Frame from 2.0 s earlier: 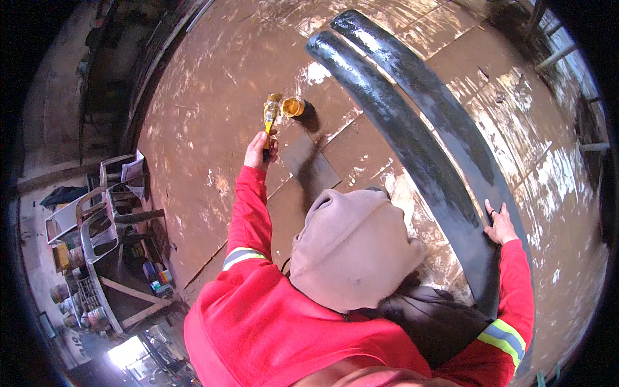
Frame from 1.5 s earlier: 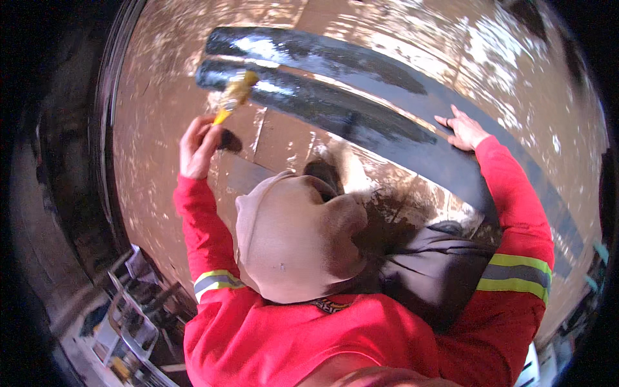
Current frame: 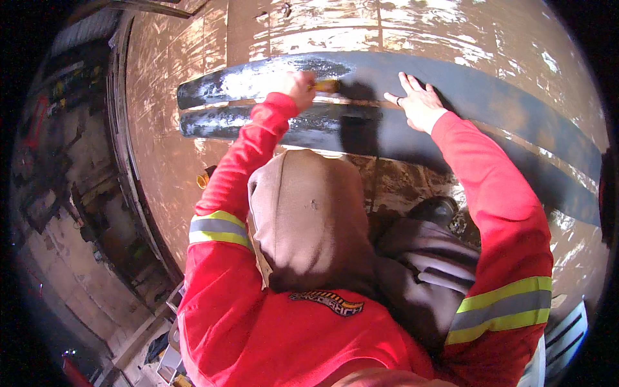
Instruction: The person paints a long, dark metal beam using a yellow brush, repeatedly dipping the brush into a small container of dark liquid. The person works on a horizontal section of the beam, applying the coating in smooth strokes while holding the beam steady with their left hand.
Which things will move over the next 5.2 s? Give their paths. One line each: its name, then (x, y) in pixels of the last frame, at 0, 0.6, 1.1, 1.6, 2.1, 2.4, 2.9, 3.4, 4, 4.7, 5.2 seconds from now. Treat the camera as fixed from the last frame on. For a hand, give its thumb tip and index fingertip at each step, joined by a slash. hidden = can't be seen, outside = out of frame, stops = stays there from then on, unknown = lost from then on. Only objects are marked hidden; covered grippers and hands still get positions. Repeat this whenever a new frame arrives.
yellow paintbrush: (323, 86) (341, 93) (303, 90) (278, 64) (287, 59) (349, 55) (320, 58) (239, 82) (225, 90) (170, 136) (210, 247)
left hand: (311, 89)/(306, 85) (325, 95)/(323, 91) (299, 90)/(293, 86) (276, 63)/(269, 62) (285, 55)/(276, 54) (340, 53)/(335, 50) (309, 56)/(304, 54) (242, 82)/(231, 78) (223, 95)/(220, 93) (172, 147)/(170, 148) (220, 257)/(217, 254)
right hand: (414, 115)/(390, 95) (415, 115)/(393, 99) (416, 117)/(392, 98) (414, 118)/(391, 99) (415, 121)/(393, 99) (415, 118)/(395, 99) (415, 119)/(392, 98) (419, 119)/(394, 97) (423, 119)/(398, 96) (422, 113)/(402, 96) (258, 160)/(246, 145)

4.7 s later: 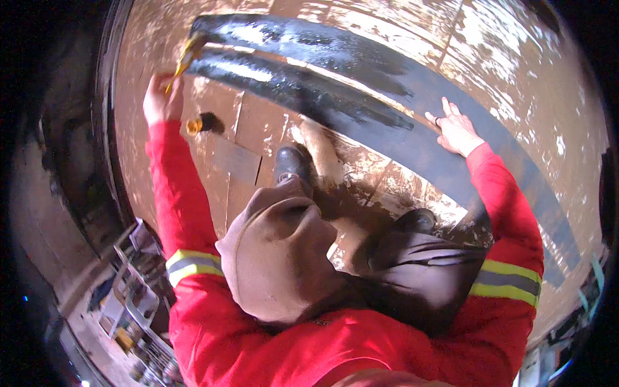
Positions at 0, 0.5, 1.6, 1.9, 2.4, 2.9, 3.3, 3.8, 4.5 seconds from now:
yellow paintbrush: (184, 63) (187, 198) (206, 139) (263, 156) (346, 184) (342, 189) (338, 182) (351, 183) (341, 183)
small open can of coating: (198, 125) (198, 125) (223, 132) (275, 153) (374, 191) (379, 190) (375, 180) stops
left hand: (183, 76)/(178, 76) (197, 212)/(193, 207) (198, 141)/(198, 139) (252, 161)/(252, 156) (329, 194)/(328, 180) (327, 205)/(321, 198) (322, 196)/(324, 191) (339, 197)/(342, 192) (328, 198)/(330, 191)
right hand: (446, 140)/(434, 117) (280, 122)/(270, 101) (237, 133)/(229, 115) (285, 154)/(281, 133) (366, 186)/(382, 169) (370, 187)/(383, 168) (369, 180)/(383, 162) (423, 219)/(429, 194) (466, 212)/(463, 188)

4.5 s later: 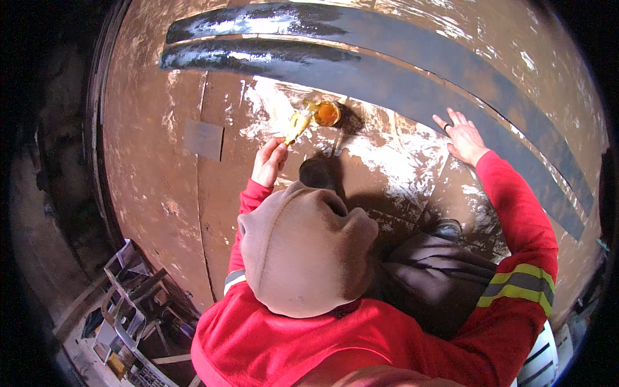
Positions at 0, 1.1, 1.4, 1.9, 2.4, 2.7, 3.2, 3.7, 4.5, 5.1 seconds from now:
yellow paintbrush: (297, 128) (306, 66) (367, 86) (294, 68) (325, 80) (294, 80) (337, 81) (382, 97) (352, 68) (346, 61)
left hand: (285, 146)/(287, 141) (300, 65)/(296, 62) (355, 83)/(354, 80) (290, 60)/(285, 57) (311, 77)/(307, 73) (285, 80)/(279, 78) (325, 80)/(319, 75) (374, 97)/(370, 90) (340, 68)/(335, 63) (340, 56)/(333, 49)
right hand: (452, 143)/(438, 116) (438, 141)/(433, 117) (438, 140)/(432, 116) (440, 142)/(434, 117) (439, 145)/(434, 117) (440, 142)/(433, 117) (437, 142)/(432, 117) (440, 141)/(431, 116) stops

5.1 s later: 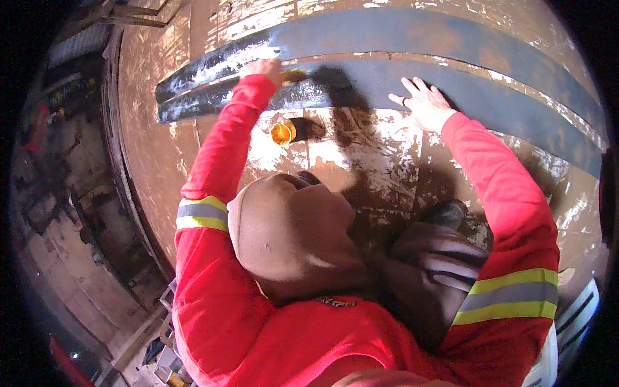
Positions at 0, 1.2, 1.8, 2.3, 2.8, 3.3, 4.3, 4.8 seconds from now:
yellow paintbrush: (291, 75) (363, 69) (341, 98) (266, 100) (248, 94) (312, 66) (275, 138) (272, 141)
left hand: (283, 75)/(276, 70) (351, 70)/(342, 66) (332, 102)/(326, 96) (257, 103)/(252, 101) (246, 96)/(236, 91) (310, 65)/(295, 58) (262, 146)/(262, 139) (264, 150)/(261, 143)

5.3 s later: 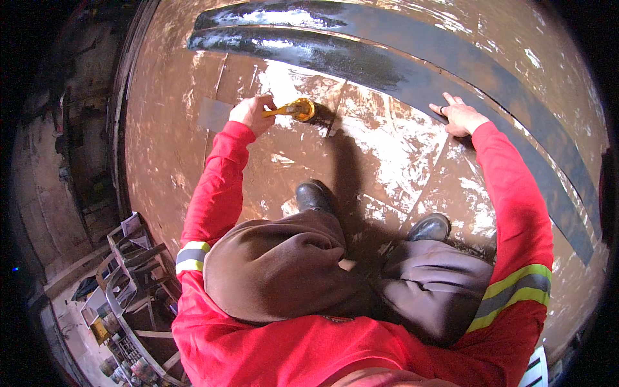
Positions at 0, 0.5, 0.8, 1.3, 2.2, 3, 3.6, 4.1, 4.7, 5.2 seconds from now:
yellow paintbrush: (283, 111) (264, 115) (268, 116) (274, 112) (268, 117) (390, 63) (358, 49) (406, 69) (415, 66) (375, 44)
left hand: (273, 116)/(270, 110) (250, 125)/(248, 120) (258, 132)/(258, 129) (269, 131)/(271, 129) (261, 135)/(264, 132) (370, 61)/(373, 50) (359, 51)/(351, 34) (408, 63)/(399, 49) (408, 57)/(404, 51) (377, 31)/(376, 23)

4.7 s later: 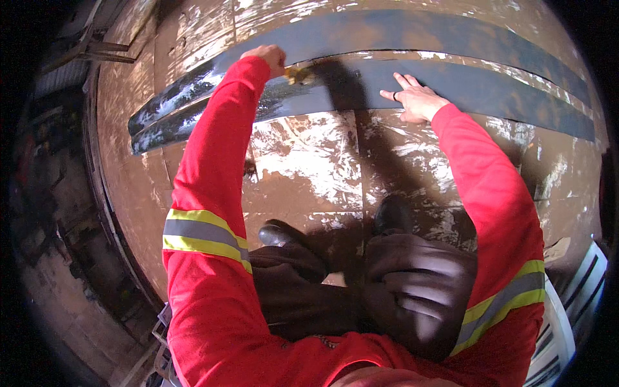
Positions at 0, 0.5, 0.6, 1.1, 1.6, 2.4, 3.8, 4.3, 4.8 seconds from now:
yellow paintbrush: (294, 74) (250, 80) (251, 83) (320, 70) (280, 77) (288, 80) (272, 104) stops
left hand: (282, 70)/(278, 67) (243, 69)/(240, 61) (245, 72)/(244, 66) (311, 64)/(309, 60) (275, 70)/(268, 64) (283, 73)/(278, 68) (259, 105)/(259, 107) stops
right hand: (407, 119)/(383, 92) (407, 118)/(383, 92) (408, 118)/(384, 92) (407, 120)/(384, 93) (406, 120)/(382, 91) (406, 119)/(384, 93) (321, 64)/(326, 56) stops

